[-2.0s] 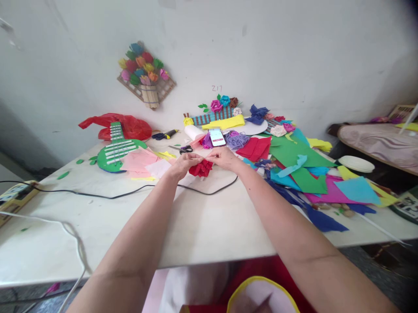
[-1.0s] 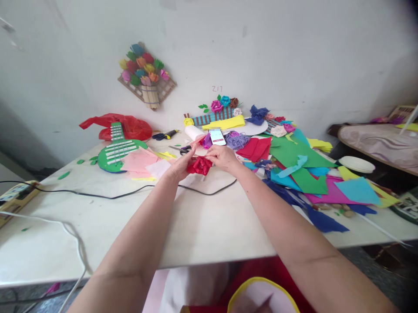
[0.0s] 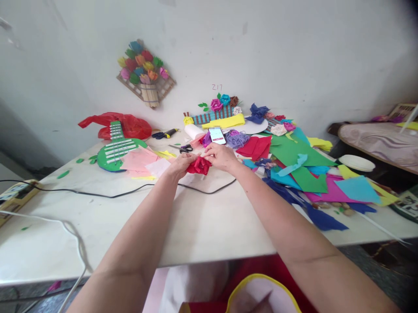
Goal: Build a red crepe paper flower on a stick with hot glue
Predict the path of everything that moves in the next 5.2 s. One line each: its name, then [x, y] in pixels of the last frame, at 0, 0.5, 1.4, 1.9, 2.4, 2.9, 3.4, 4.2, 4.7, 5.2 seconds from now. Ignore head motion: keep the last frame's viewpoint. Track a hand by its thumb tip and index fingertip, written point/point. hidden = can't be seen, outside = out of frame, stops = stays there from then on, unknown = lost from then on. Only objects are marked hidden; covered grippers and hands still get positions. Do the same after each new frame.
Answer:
right hand: [205, 157]/[202, 158] [209, 158]/[204, 159] [209, 158]/[201, 158] [209, 159]/[201, 161] [208, 158]/[198, 158] [205, 159]/[199, 158] [206, 160]/[204, 155] [205, 159]/[209, 163] [205, 156]/[209, 158] [203, 157]/[208, 157]

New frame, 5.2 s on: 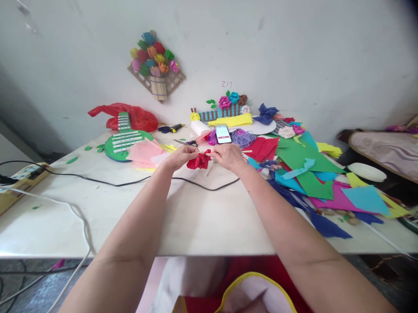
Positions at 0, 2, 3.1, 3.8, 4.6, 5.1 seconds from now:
red crepe paper flower: [199, 161] [194, 147] [193, 149] stops
white hot glue gun: hidden [220, 157] [219, 156] [232, 142] [221, 143] [219, 144]
thin wooden stick: [204, 153] [179, 141] stops
left hand: [204, 154]/[199, 158] [196, 151]/[193, 146] stops
right hand: [208, 153]/[212, 154] [225, 146]/[227, 148] [223, 161]/[224, 153] [226, 149]/[227, 148] [218, 154]/[221, 154] [217, 153]/[217, 150]

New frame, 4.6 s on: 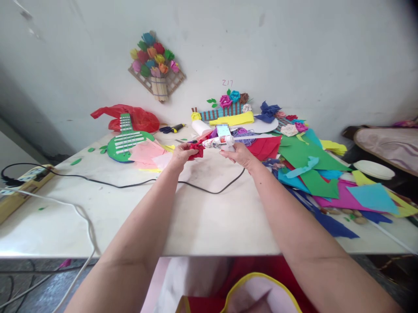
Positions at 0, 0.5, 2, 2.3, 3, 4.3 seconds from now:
red crepe paper flower: [195, 151] [194, 151] [194, 148] [187, 142] [203, 151] [209, 157]
white hot glue gun: [223, 143] [221, 143] [233, 134] [228, 141] [218, 157] [218, 157]
left hand: [200, 151]/[195, 149] [200, 151]/[196, 148] [198, 149]/[193, 147] [190, 143]/[184, 143] [206, 153]/[201, 149] [212, 158]/[209, 154]
right hand: [220, 153]/[223, 154] [219, 152]/[219, 149] [226, 142]/[229, 145] unknown

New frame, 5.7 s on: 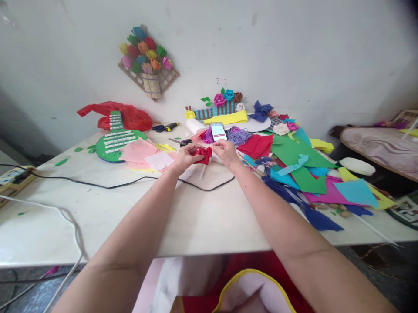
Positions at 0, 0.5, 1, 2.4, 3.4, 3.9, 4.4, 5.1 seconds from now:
red crepe paper flower: [203, 155] [199, 152] [199, 151] [192, 147] [201, 151] stops
left hand: [206, 158]/[204, 149] [202, 153]/[198, 146] [201, 152]/[198, 145] [192, 145]/[189, 141] [204, 153]/[199, 145] [205, 153]/[201, 146] [204, 155]/[201, 148] [206, 157]/[200, 147]

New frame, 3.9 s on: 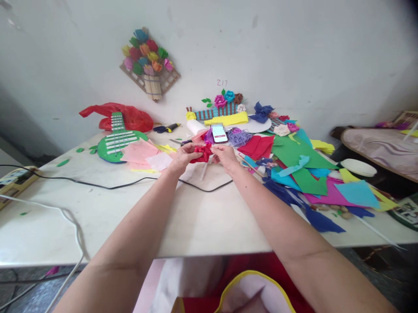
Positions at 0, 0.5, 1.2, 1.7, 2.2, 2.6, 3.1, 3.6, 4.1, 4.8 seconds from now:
left hand: [206, 154]/[202, 147] [205, 156]/[202, 149] [206, 158]/[201, 148] [206, 158]/[199, 150] [206, 158]/[200, 151] [206, 158]/[201, 151] [206, 156]/[199, 150] [202, 150]/[195, 146] [200, 148]/[192, 144] [199, 147]/[191, 144]
right hand: [210, 149]/[208, 149] [210, 149]/[209, 150] [211, 149]/[210, 151] [211, 149]/[210, 151] [210, 149]/[210, 151] [210, 150]/[210, 151] [210, 148]/[209, 150] [211, 151]/[210, 152] [194, 161]/[195, 161] [200, 159]/[200, 160]

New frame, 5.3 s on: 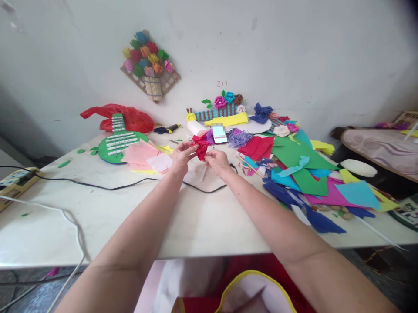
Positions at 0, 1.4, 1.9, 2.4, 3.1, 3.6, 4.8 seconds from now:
red crepe paper flower: [201, 147] [205, 154] [202, 163] stops
thin wooden stick: [176, 143] [175, 143] [198, 153] [206, 154] [206, 152] stops
left hand: [198, 146]/[191, 145] [170, 141]/[173, 145] [203, 159]/[204, 153] [203, 161]/[202, 155] [203, 160]/[204, 152] [203, 157]/[206, 155] [202, 156]/[204, 154]
right hand: [204, 157]/[203, 159] [215, 155]/[215, 157] [213, 162]/[212, 164] [211, 156]/[209, 157] [211, 154]/[210, 155] [210, 152]/[209, 152] [209, 151]/[207, 152]

